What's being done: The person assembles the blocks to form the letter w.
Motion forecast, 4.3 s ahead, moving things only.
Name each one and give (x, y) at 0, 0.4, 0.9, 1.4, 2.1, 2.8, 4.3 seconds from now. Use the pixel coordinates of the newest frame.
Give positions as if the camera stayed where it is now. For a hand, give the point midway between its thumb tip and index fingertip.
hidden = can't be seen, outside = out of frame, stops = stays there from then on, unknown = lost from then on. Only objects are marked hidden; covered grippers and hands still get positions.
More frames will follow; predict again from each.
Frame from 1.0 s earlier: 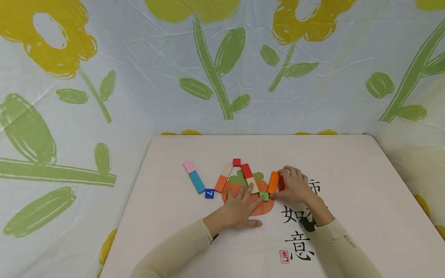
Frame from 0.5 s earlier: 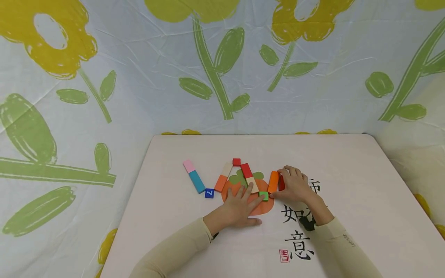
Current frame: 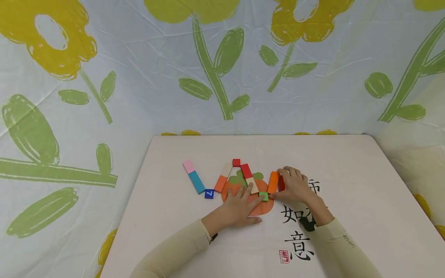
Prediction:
red rectangular block: (282, 182) (284, 182) (284, 184) (284, 184) (284, 183) (285, 172) (277, 165)
left hand: (264, 209) (268, 203) (278, 201) unknown
right hand: (277, 183) (283, 181) (288, 184) (288, 186) (288, 186) (289, 174) (281, 165)

